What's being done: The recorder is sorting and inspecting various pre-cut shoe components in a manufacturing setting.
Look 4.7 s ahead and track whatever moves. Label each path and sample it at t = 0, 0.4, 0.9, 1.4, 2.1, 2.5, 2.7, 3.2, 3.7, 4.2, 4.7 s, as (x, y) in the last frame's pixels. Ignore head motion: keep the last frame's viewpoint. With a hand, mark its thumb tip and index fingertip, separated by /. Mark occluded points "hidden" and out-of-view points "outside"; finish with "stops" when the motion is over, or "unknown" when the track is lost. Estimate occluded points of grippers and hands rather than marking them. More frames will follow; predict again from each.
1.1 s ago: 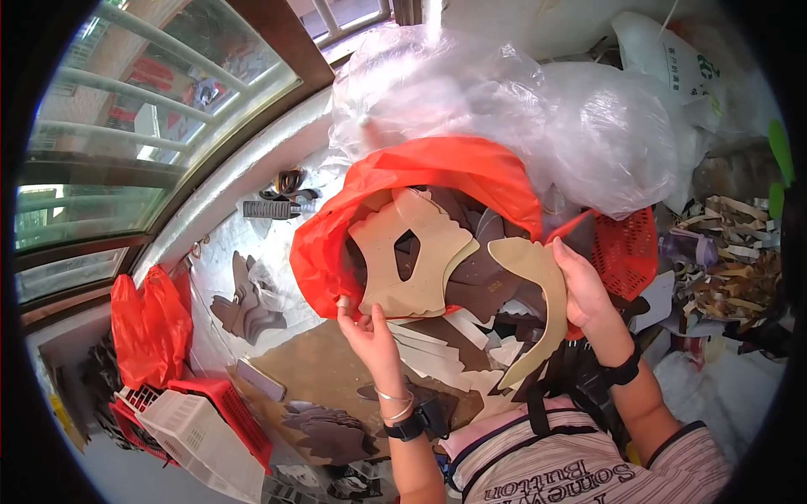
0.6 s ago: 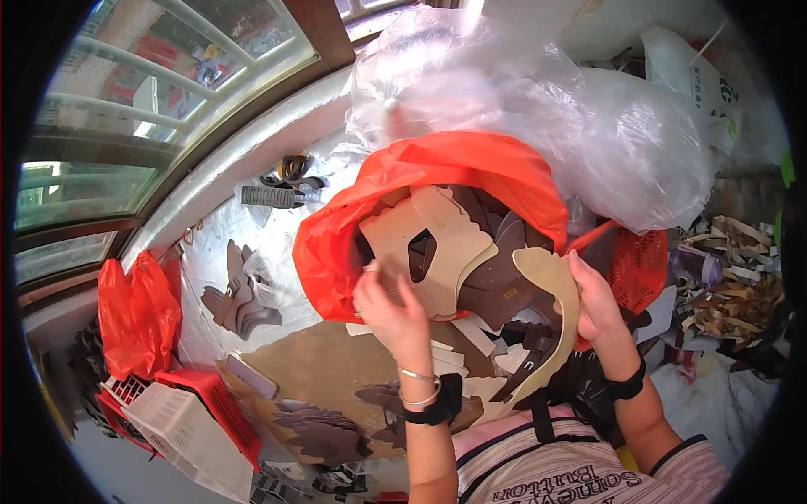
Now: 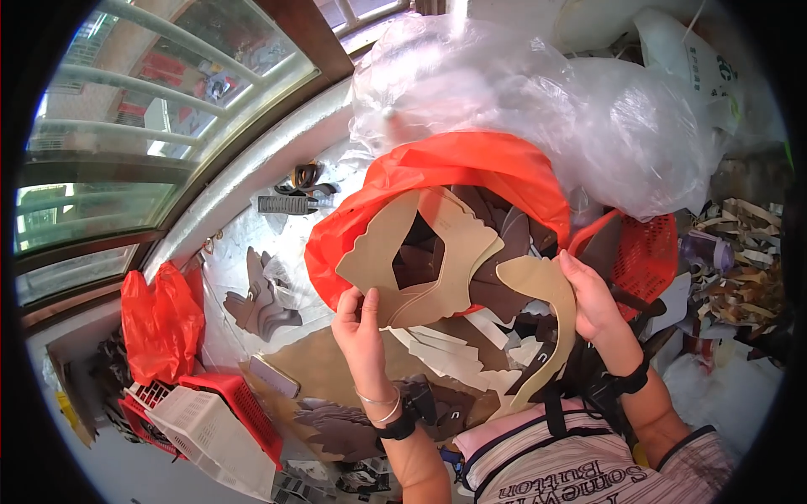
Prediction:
tan curved shoe piece with printed label: (560, 297) (573, 302) (586, 290) (505, 281) (556, 263) (591, 201) (587, 203) (583, 186) (602, 206) (631, 300) (597, 315)
large red plastic bag: (429, 170) (429, 170) (429, 170) (429, 170) (423, 176) (426, 203) (417, 205) (409, 207) (419, 200) (414, 176) (414, 176)
tan wing-shaped shoe piece: (378, 246) (442, 254) (465, 259) stops
stack of tan shoe pieces: hidden hidden hidden hidden hidden hidden (472, 242) (462, 256) (502, 273) (487, 283) (478, 273)
left hand: (372, 291)/(373, 289) (435, 307)/(429, 285) (524, 325)/(524, 297) (381, 224)/(378, 211) (405, 195)/(403, 185) (433, 243)/(427, 218) (462, 271)/(457, 246) (404, 262)/(397, 241) (454, 303)/(443, 279) (407, 273)/(405, 253) (495, 295)/(489, 266)
right hand: (566, 254)/(551, 263) (581, 260)/(564, 266) (594, 249)/(573, 255) (483, 253)/(466, 246) (519, 196)/(514, 206) (561, 153)/(561, 169) (563, 156)/(561, 172) (567, 140)/(547, 152) (596, 162)/(556, 166) (617, 247)/(592, 237) (611, 271)/(597, 264)

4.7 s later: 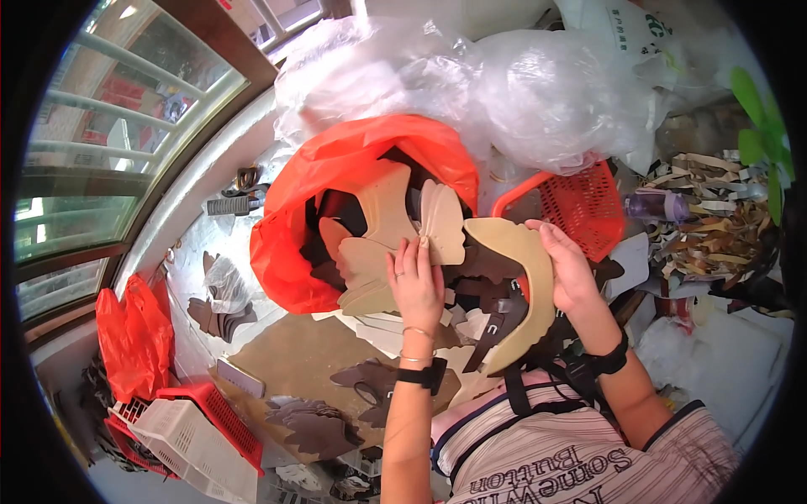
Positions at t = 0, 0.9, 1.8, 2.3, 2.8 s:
tan curved shoe piece with printed label: (538, 275) (522, 282) (449, 264) (608, 259) (448, 499)
stack of tan shoe pieces: (410, 246) (390, 284) (380, 321) (386, 281) (360, 469)
left hand: (435, 268)/(423, 239) (364, 314)/(355, 292) (432, 309)/(431, 295) (421, 303)/(412, 284) (406, 495)/(372, 481)
right hand: (545, 228)/(530, 223) (549, 239)/(536, 232) (491, 239)/(493, 232) (635, 256)/(634, 228) (433, 492)/(424, 490)

